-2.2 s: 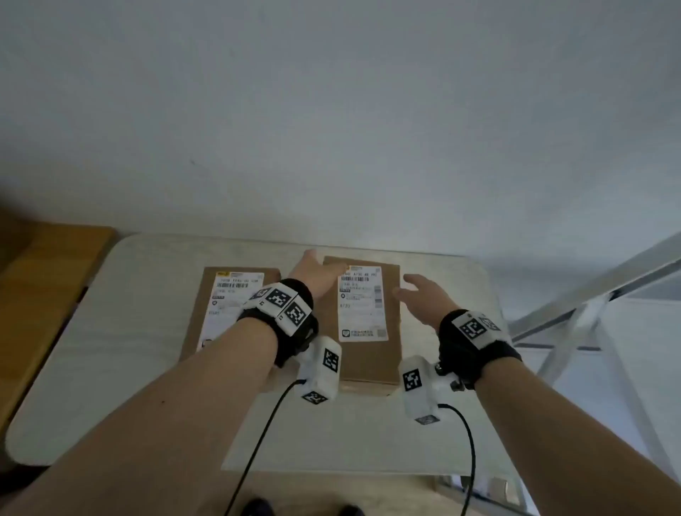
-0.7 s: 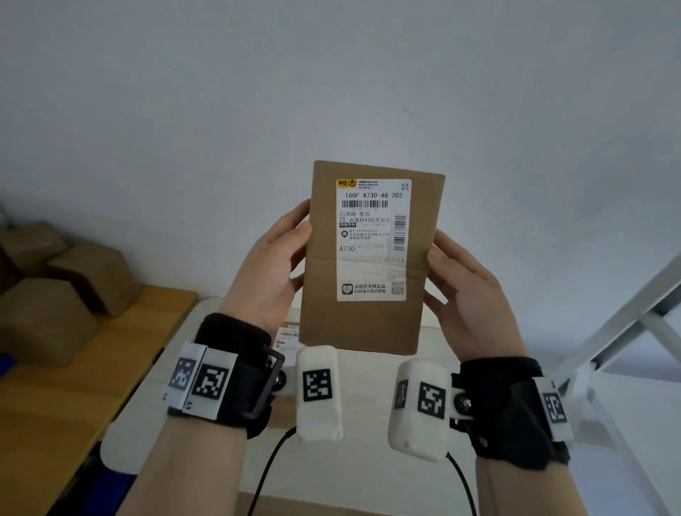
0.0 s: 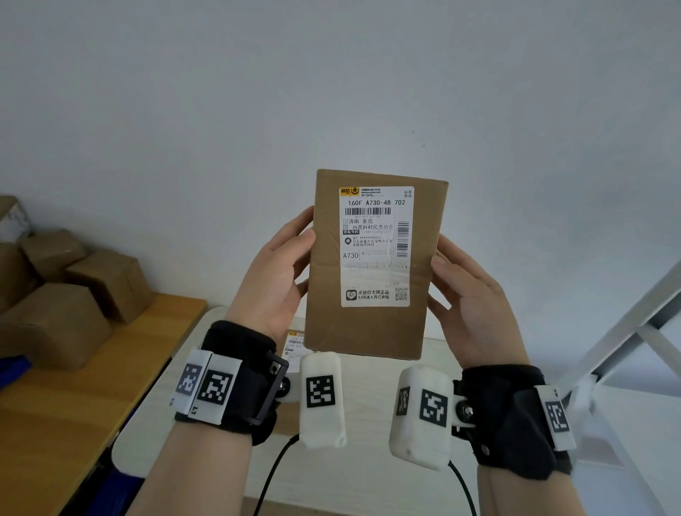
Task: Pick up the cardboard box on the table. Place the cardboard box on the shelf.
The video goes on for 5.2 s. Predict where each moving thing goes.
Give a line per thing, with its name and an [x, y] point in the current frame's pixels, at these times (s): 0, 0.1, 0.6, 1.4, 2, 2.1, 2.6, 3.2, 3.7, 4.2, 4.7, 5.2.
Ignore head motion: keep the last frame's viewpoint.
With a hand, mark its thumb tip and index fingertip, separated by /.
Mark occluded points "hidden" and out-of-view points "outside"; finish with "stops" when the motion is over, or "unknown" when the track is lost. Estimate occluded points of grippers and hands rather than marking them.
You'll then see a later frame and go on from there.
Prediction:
cardboard box with shipping label: [373, 264] [372, 264] [363, 265] [357, 285] [422, 350] [444, 361] hidden hidden hidden hidden hidden hidden
left hand: [313, 228]/[325, 202] [312, 228]/[324, 203] [303, 229]/[315, 204] [304, 253]/[315, 241] [370, 313]/[381, 296] [389, 318]/[402, 300] outside unknown
right hand: [433, 263]/[426, 235] [431, 263]/[425, 234] [423, 261]/[416, 234] [407, 280]/[402, 257] [476, 357]/[475, 328] [506, 373]/[501, 338] unknown

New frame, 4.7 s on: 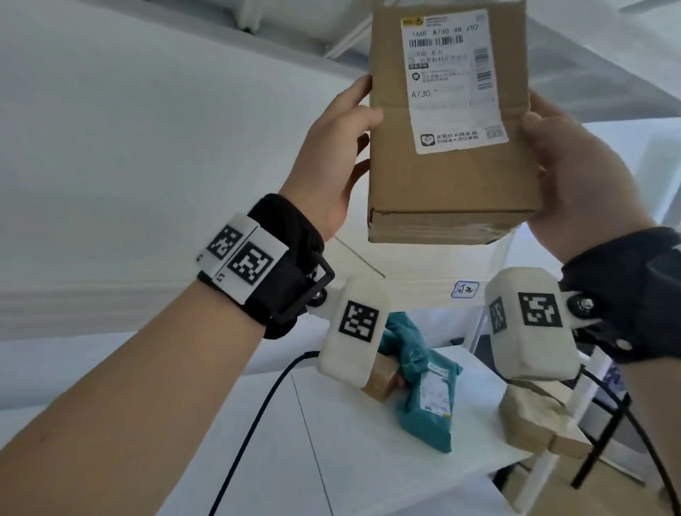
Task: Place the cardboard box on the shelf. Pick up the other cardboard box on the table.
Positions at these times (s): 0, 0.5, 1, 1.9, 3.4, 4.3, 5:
cardboard box with shipping label: [451, 122] [485, 191] [462, 215] [454, 228] hidden hidden hidden
left hand: [378, 117]/[384, 71] [455, 168]/[464, 153] [443, 190]/[447, 188] [431, 201]/[442, 205] [59, 463]/outside unknown
right hand: [518, 124]/[498, 86] [517, 179]/[507, 169] [487, 196]/[467, 194] [470, 204]/[469, 210] [170, 383]/[105, 356] unknown

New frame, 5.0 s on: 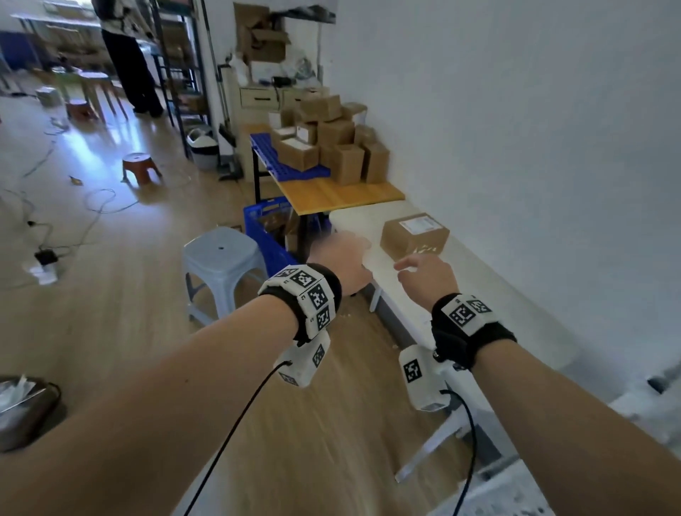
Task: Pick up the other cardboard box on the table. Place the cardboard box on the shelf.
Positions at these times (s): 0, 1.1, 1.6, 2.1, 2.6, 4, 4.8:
cardboard box with shipping label: [414, 236] [414, 236] [414, 236] [414, 236] [416, 234] [456, 123] [459, 120]
left hand: [370, 269]/[368, 242] [389, 191]/[397, 186] [424, 201]/[425, 196] [422, 214]/[415, 218] [418, 214]/[415, 225] [454, 103]/[463, 101] [456, 99]/[468, 99]
right hand: [403, 275]/[393, 269] [420, 202]/[417, 203] [450, 224]/[448, 226] [438, 229]/[441, 238] [437, 228]/[432, 232] [481, 123]/[490, 122] [481, 120]/[493, 118]

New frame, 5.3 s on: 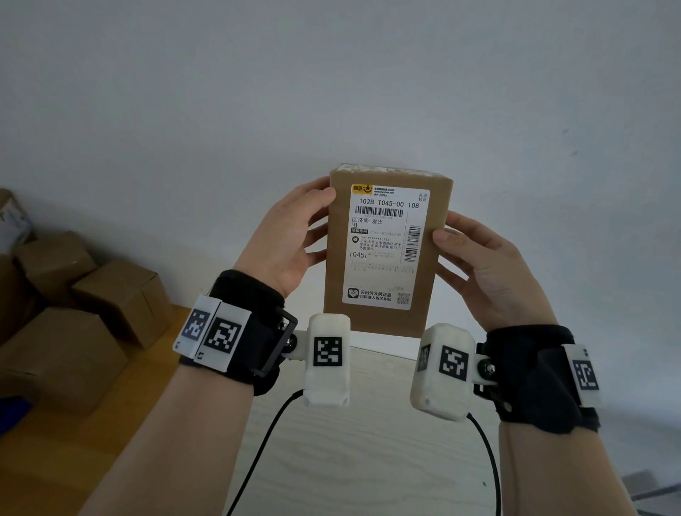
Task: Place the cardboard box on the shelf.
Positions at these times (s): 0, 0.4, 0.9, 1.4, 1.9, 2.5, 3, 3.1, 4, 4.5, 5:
cardboard box with shipping label: [385, 251] [395, 244] [390, 274] [444, 327] outside hidden hidden hidden hidden hidden hidden
left hand: [332, 190]/[346, 179] [346, 197]/[352, 196] [347, 242]/[338, 239] [397, 285]/[394, 284] outside unknown
right hand: [434, 235]/[433, 214] [447, 221]/[447, 214] [434, 242]/[424, 244] [494, 324]/[483, 305] outside unknown

